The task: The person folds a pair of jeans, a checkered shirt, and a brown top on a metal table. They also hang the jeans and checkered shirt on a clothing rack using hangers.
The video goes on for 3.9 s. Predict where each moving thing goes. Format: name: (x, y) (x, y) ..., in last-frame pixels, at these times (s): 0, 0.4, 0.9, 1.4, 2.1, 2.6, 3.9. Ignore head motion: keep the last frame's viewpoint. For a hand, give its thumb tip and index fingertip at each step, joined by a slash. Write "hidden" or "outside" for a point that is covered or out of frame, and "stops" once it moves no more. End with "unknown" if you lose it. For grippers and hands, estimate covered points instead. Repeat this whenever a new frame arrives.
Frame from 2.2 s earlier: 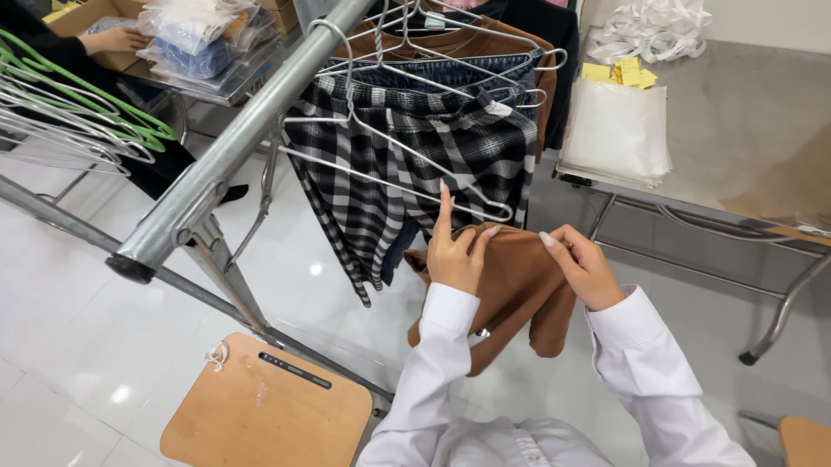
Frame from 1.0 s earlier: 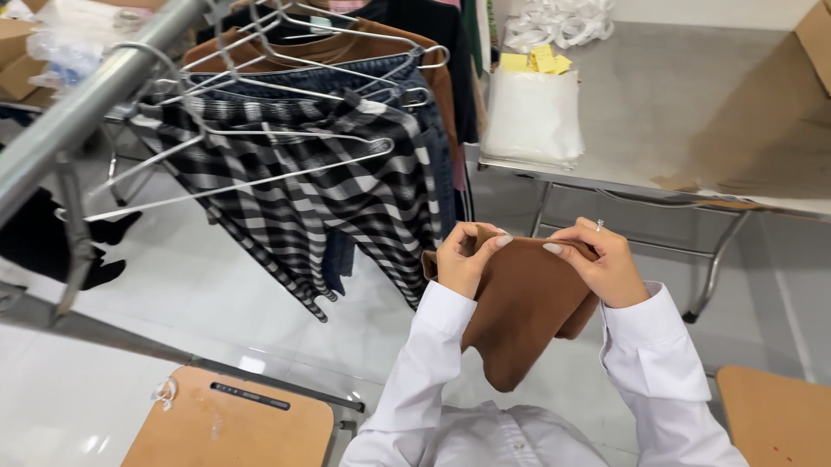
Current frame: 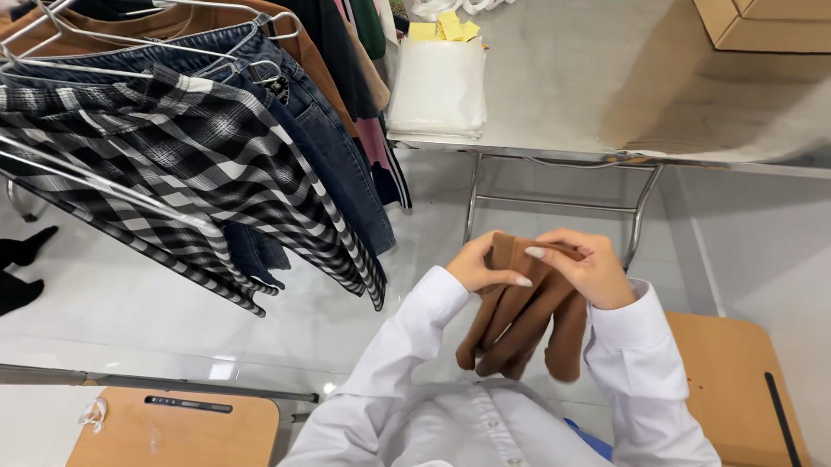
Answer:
brown top: (522, 305) (534, 298) (527, 285) (507, 296) (494, 282) (489, 264) (497, 262)
left hand: (525, 284)/(512, 256) (433, 259)/(427, 243) (415, 222)/(404, 228) (402, 242)/(387, 232) (402, 208)/(374, 216) (507, 221)/(502, 244) (476, 237)/(485, 218)
right hand: (531, 248)/(529, 245) (614, 256)/(612, 255) (605, 261)/(601, 263) (613, 267)/(605, 260) (600, 227)/(593, 218) (506, 219)/(483, 220) (558, 243)/(561, 225)

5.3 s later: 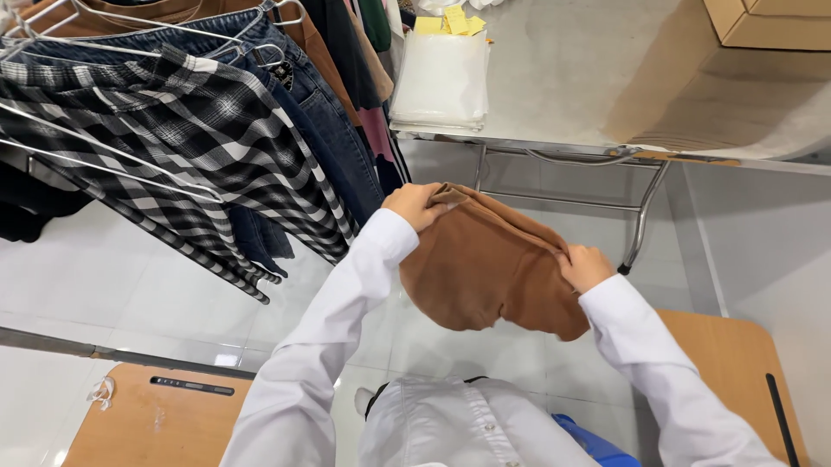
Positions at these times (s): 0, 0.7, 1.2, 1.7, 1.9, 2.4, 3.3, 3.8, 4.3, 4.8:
brown top: (491, 266) (506, 210) (540, 177) (571, 111) (583, 106) (597, 105) (582, 124) (577, 136) (583, 134) (591, 121)
left hand: (452, 206)/(441, 206) (454, 186)/(447, 192) (507, 123)/(499, 112) (550, 68)/(545, 59) (560, 58)/(555, 55) (582, 14)/(577, 14) (547, 54)/(541, 51) (547, 99)/(551, 74) (550, 98)/(559, 84) (595, 78)/(572, 62)
right hand: (559, 255)/(568, 263) (571, 209)/(564, 186) (623, 164)/(614, 145) (653, 106)/(640, 94) (657, 101)/(645, 92) (670, 45)/(656, 40) (648, 53)/(645, 53) (618, 90)/(620, 77) (622, 100)/(628, 76) (625, 107)/(631, 88)

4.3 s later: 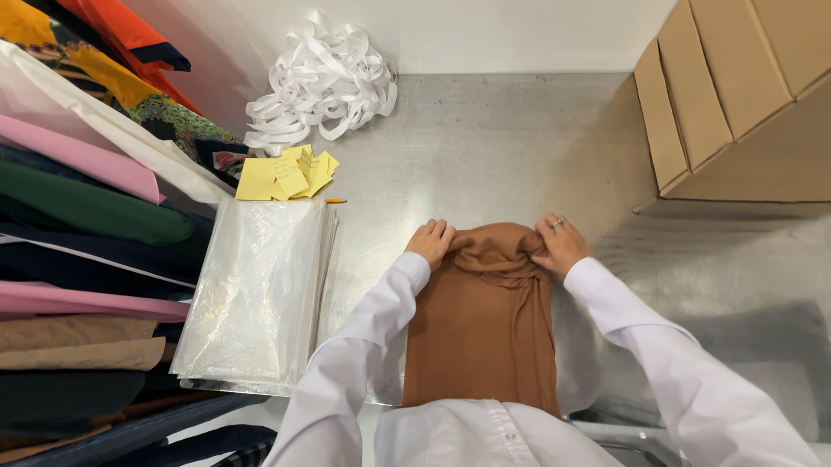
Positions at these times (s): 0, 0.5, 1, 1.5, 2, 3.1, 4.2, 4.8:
brown top: (480, 314) (480, 322) (484, 320) (485, 322) (492, 323) (490, 336) (483, 337) (490, 344)
left hand: (441, 249)/(448, 237) (476, 271)/(454, 226) (478, 280)/(479, 244) (474, 271)/(481, 249) (465, 269)/(472, 261) (455, 300)/(452, 272) (447, 329)/(440, 277) (440, 316)/(454, 291)
right hand: (533, 258)/(537, 231) (531, 285)/(537, 261) (511, 282)/(530, 253) (519, 284)/(515, 255) (509, 285)/(504, 241) (524, 306)/(512, 262) (521, 321)/(508, 275) (521, 342)/(516, 287)

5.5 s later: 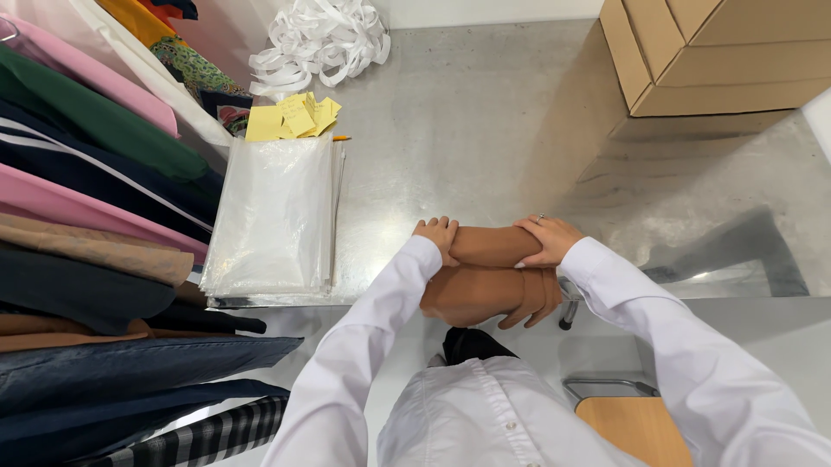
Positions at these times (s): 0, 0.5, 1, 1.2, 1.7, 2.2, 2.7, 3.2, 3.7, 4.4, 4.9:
brown top: (491, 270) (492, 274) (495, 252) (492, 243) (500, 225) (499, 222) (494, 222) (485, 225) (493, 229) (486, 219) (480, 211)
left hand: (456, 267)/(453, 230) (461, 285)/(461, 239) (462, 197)/(464, 186) (464, 181)/(467, 171) (462, 200)/(467, 163) (463, 200)/(457, 166) (456, 177)/(459, 162) (456, 201)/(457, 168) (467, 221)/(466, 180) (445, 208)/(450, 173) (436, 211)/(448, 172)
right hand: (518, 267)/(513, 227) (526, 271)/(508, 234) (520, 223)/(507, 181) (515, 215)/(506, 169) (522, 195)/(506, 154) (526, 188)/(503, 154) (519, 198)/(504, 154) (515, 201)/(506, 160) (522, 215)/(509, 176) (525, 211)/(510, 168) (517, 202)/(511, 173)

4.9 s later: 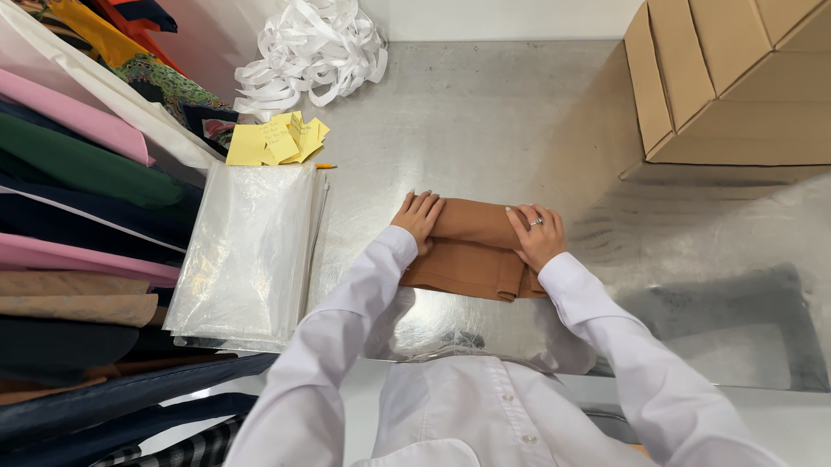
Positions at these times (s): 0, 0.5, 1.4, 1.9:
brown top: (473, 245) (481, 247) (488, 237) (478, 237)
left hand: (428, 241)/(443, 202) (447, 239)/(448, 209) (441, 235)/(447, 203) (457, 264)/(445, 221)
right hand: (513, 238)/(507, 211) (520, 249)/(516, 211) (518, 255)/(505, 206) (519, 260)/(505, 214)

